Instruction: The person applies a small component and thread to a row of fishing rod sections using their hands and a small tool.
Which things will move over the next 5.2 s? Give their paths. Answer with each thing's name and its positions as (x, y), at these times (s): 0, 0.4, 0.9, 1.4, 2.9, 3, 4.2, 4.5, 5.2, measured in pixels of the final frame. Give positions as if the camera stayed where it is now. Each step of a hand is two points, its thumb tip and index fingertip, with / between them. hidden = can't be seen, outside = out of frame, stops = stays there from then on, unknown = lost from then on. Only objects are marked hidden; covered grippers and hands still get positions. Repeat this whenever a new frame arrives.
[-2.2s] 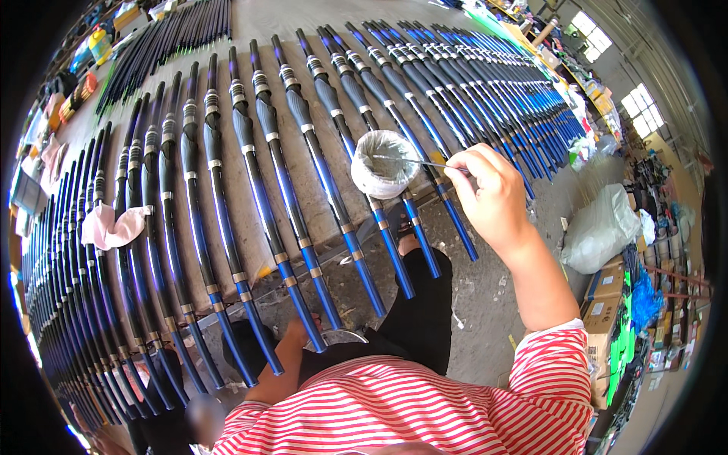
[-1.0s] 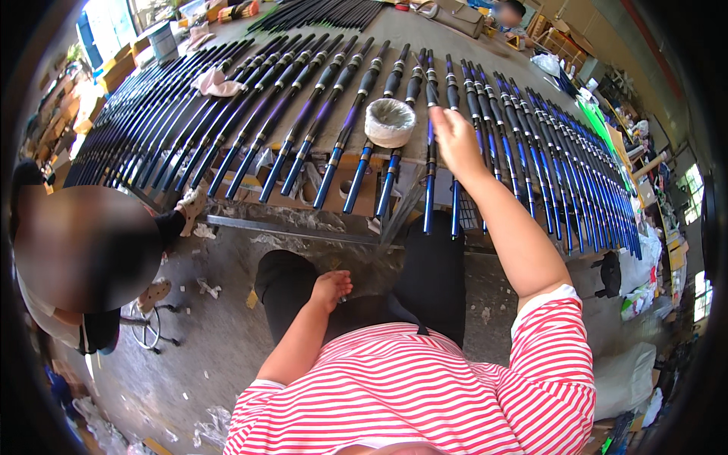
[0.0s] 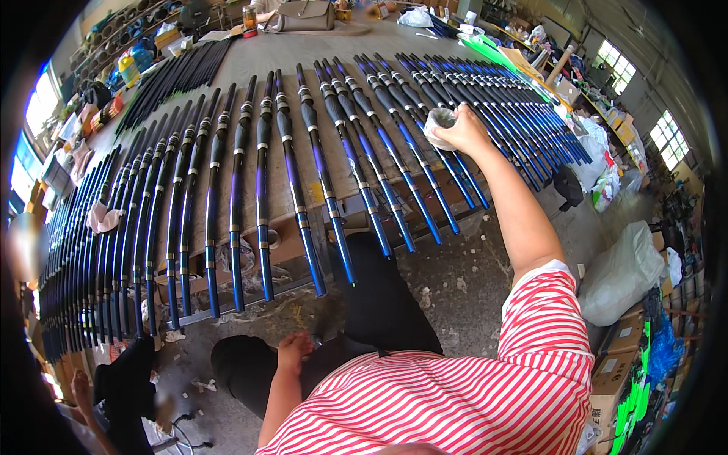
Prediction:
thin applicator stick: hidden hidden (282, 334) (258, 324) (246, 321) (246, 321) (276, 314) (269, 311) (268, 313)
blue and black fishing rod: (189, 199) (189, 199) (189, 199) (195, 219) (189, 227) (190, 226) (183, 237) stops
blue and black fishing rod: (213, 193) (213, 193) (213, 193) (213, 193) (213, 193) (213, 193) (213, 220) (209, 225) (208, 226)
left hand: (302, 334)/(307, 333) (291, 321)/(297, 322) (190, 289)/(205, 284) (182, 277)/(199, 276) (185, 280)/(200, 268) (185, 280)/(201, 268) (207, 273)/(233, 268) stops
right hand: (432, 130)/(458, 113) (470, 156)/(470, 187) (305, 332)/(312, 344) (275, 324)/(281, 331) (261, 322)/(267, 327) (261, 323)/(267, 326) (294, 316)/(295, 316) stops

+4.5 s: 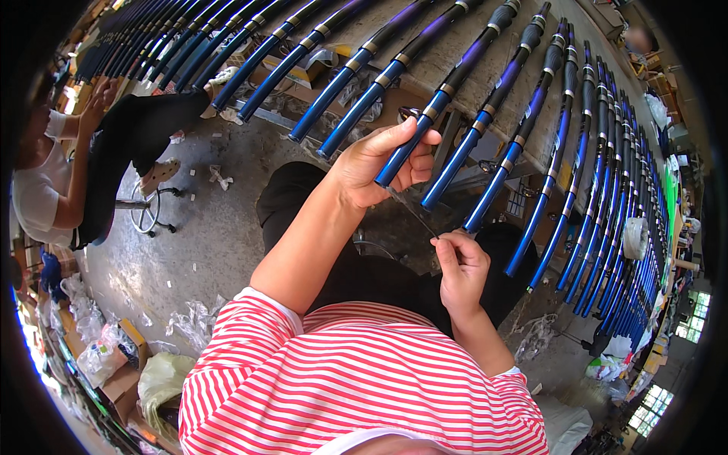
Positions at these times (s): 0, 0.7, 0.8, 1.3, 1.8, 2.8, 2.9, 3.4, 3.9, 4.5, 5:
thin applicator stick: (415, 214) (413, 215) (413, 215) (438, 244) (440, 230) (436, 230) (437, 229) (464, 246) (463, 245) (462, 245) (466, 252)
left hand: (405, 116)/(437, 138) (401, 120)/(438, 133) (400, 119)/(438, 132) (423, 141)/(446, 162) (440, 141)/(467, 160) (435, 140)/(469, 155) (432, 140)/(467, 154) (473, 162)/(492, 189) (476, 167)/(499, 185) (472, 166)/(501, 181) (470, 165)/(497, 180)
right hand: (437, 242)/(437, 240) (434, 243)/(435, 240) (434, 243)/(435, 241) (456, 265)/(456, 265) (457, 256)/(455, 258) (453, 256)/(455, 254) (454, 258)/(456, 257) (483, 270)/(481, 267) (479, 269)/(482, 263) (478, 268)/(482, 263) (477, 272)/(481, 271)

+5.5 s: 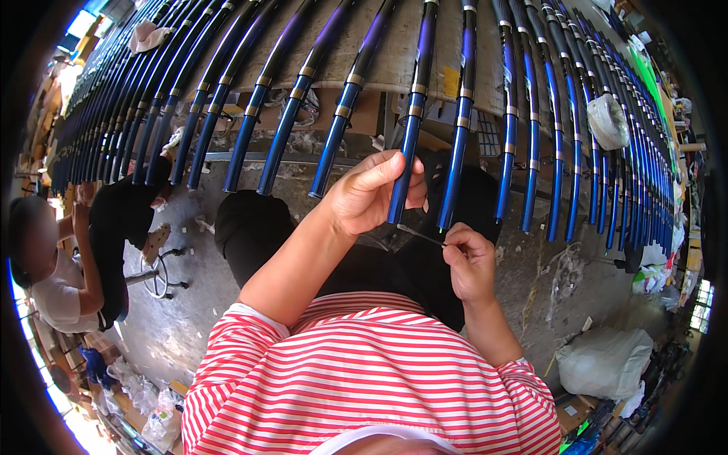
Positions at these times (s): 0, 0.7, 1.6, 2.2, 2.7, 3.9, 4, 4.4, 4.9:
thin applicator stick: (422, 235) (419, 233) (452, 244) (450, 237) (448, 238) (470, 248) (466, 251) (419, 243) hidden
blue and black fishing rod: (422, 66) (422, 66) (421, 49) stops
blue and black fishing rod: (468, 71) (468, 71) (466, 69) (468, 71) (466, 71) (464, 55) stops
left hand: (392, 153)/(423, 169) (389, 154)/(425, 159) (412, 151)/(447, 167) (433, 163)/(463, 165) (434, 161)/(465, 164) (418, 154)/(444, 159) (399, 163)/(418, 165) (388, 210)/(392, 216) (363, 241)/(362, 240)
right hand: (442, 249)/(446, 248) (439, 245)/(444, 243) (465, 255)/(472, 251) (464, 250)/(471, 245) (463, 250)/(476, 244) (477, 266)/(487, 264) (472, 269)/(480, 267) (430, 259)/(433, 256) (421, 220)/(420, 219)

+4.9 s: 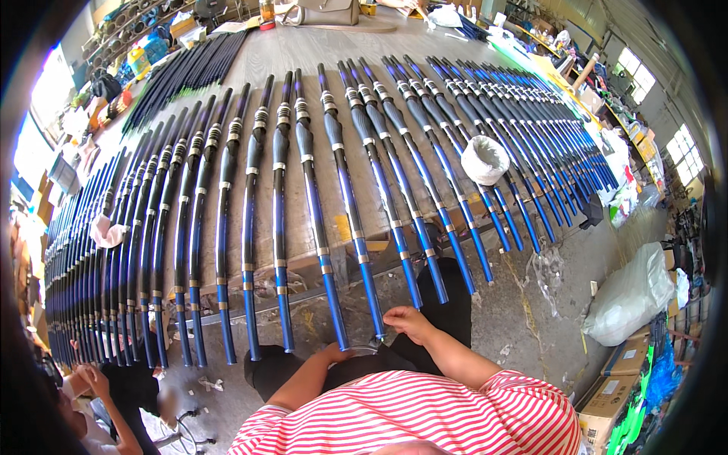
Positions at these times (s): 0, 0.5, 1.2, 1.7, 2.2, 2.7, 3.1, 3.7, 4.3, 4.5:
thin applicator stick: hidden hidden (534, 301) (530, 154) (511, 162) (507, 153) (520, 162) (462, 300) (440, 302) (439, 303)
blue and black fishing rod: (379, 174) (379, 174) (379, 174) (379, 174) (379, 174) (379, 174) (379, 174) (386, 194) (392, 204) (394, 208)
left hand: (353, 353)/(353, 353) (395, 340)/(390, 347) (435, 318)/(429, 321) (417, 320)/(418, 326) (417, 322)/(417, 327) (417, 323)/(418, 329) (429, 308)/(427, 308) (380, 265)/(409, 262) (395, 268)/(417, 266) (396, 271)/(418, 267)
right hand: (387, 319)/(387, 319) (431, 305)/(430, 304) (556, 290)/(549, 294) (554, 163)/(553, 162) (531, 163)/(533, 164) (527, 162)/(528, 165) (535, 163)/(529, 166) (487, 298)/(483, 302) (466, 296)/(462, 300) (463, 298)/(461, 301)

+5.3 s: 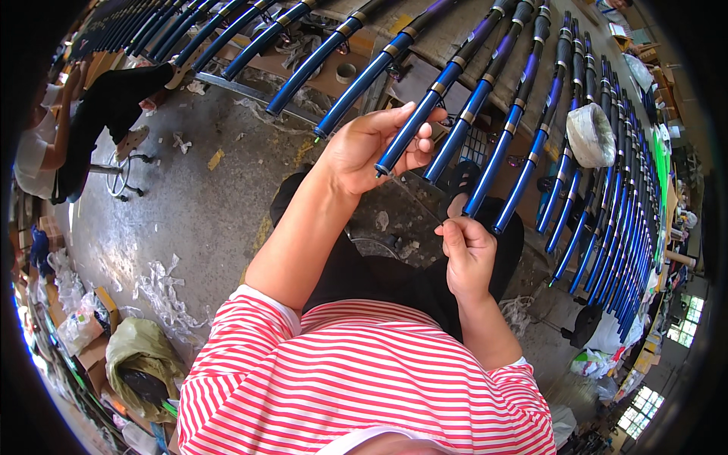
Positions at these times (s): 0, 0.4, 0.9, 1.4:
thin applicator stick: (417, 201) (432, 217) (442, 214) (439, 214)
left hand: (403, 99)/(442, 112) (408, 104)/(439, 116) (439, 120)/(463, 147) (431, 125)/(468, 143)
right hand: (444, 226)/(439, 229) (455, 236)/(450, 240) (468, 237)/(461, 241) (464, 238)/(458, 241)

